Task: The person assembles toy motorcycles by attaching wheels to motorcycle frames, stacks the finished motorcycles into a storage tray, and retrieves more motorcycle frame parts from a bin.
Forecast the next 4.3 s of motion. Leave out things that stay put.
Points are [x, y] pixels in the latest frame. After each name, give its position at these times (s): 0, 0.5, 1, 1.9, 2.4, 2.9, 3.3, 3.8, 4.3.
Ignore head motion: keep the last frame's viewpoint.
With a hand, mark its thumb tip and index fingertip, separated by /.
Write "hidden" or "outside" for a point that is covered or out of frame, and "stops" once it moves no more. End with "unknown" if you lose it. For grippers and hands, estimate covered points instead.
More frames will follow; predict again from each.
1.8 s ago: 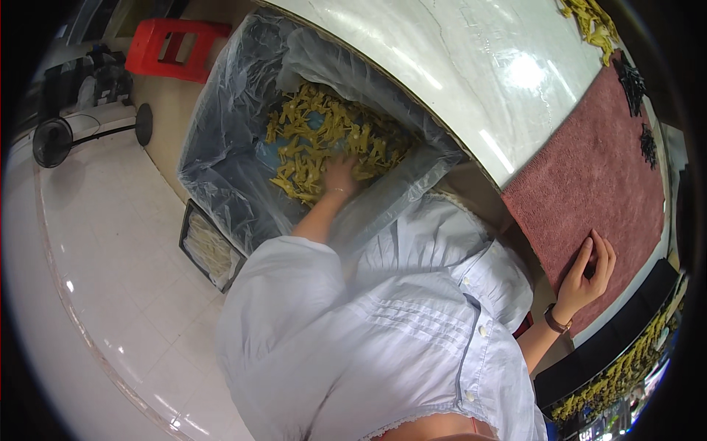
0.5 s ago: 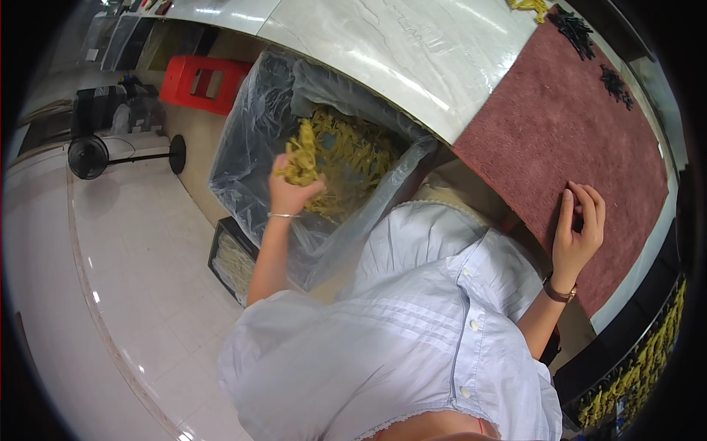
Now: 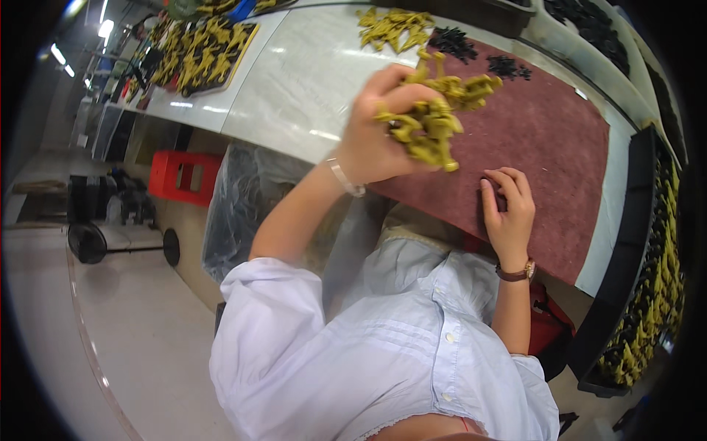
first bunch of yellow motorcycle frames: [436, 110] [494, 147] [492, 142] stops
second bunch of yellow motorcycle frames: hidden hidden hidden hidden hidden hidden [297, 221] [284, 244] [287, 252]
left hand: [443, 158]/[435, 109] [474, 191]/[490, 102] [330, 207]/[301, 204] [358, 218]/[339, 206] [346, 219]/[331, 204] [331, 233]/[314, 221] [308, 245]/[291, 235] [275, 242]/[258, 233] [284, 246]/[268, 238]
right hand: [490, 185]/[492, 176] [517, 194]/[529, 180] [539, 187]/[546, 174] [528, 186]/[534, 175] [524, 188]/[530, 175] [518, 187]/[524, 174] [516, 187]/[522, 173] [523, 185]/[527, 172] [524, 183]/[532, 170]

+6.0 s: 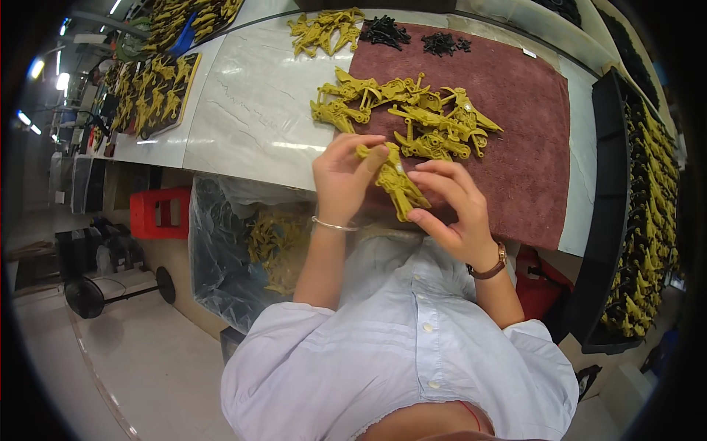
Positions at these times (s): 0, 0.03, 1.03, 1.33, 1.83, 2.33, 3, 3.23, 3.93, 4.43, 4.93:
yellow motorcycle frame: [404, 190] [405, 189] [433, 196] [458, 204] [571, 200] [586, 164] hidden hidden [588, 171] stops
yellow motorcycle frame: [390, 176] [393, 176] [426, 195] [446, 205] [470, 167] [497, 109] [531, 75] [527, 72] [540, 77] stops
yellow motorcycle frame: [468, 114] [468, 114] [468, 114] [468, 114] [468, 114] [468, 114] [468, 114] [468, 114] [477, 120] [487, 131] [506, 128]
left hand: [380, 150]/[376, 139] [391, 155]/[386, 142] [426, 197]/[436, 184] [444, 202]/[453, 196] [466, 178]/[462, 174] [489, 130]/[480, 120] [466, 148]/[467, 113] [466, 153]/[470, 126] [474, 134]/[467, 118] [477, 142]/[473, 104] [477, 174]/[487, 137]
right hand: [421, 207]/[424, 176] [414, 214]/[414, 182] [453, 203]/[451, 191] [457, 215]/[462, 204] [587, 217]/[580, 210] [586, 181]/[589, 172] [535, 84]/[533, 58] [543, 87]/[536, 68] [500, 125]/[494, 107] [515, 157]/[514, 136] [536, 275]/[537, 271]

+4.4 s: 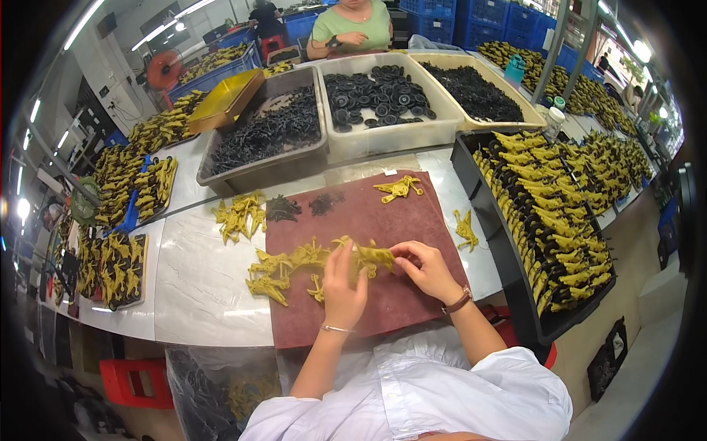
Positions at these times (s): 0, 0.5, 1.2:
left hand: [365, 271]/[352, 246] [374, 292]/[366, 267] [388, 299]/[389, 279]
right hand: [398, 266]/[391, 252] [466, 329]/[464, 326] [466, 377]/[465, 370]

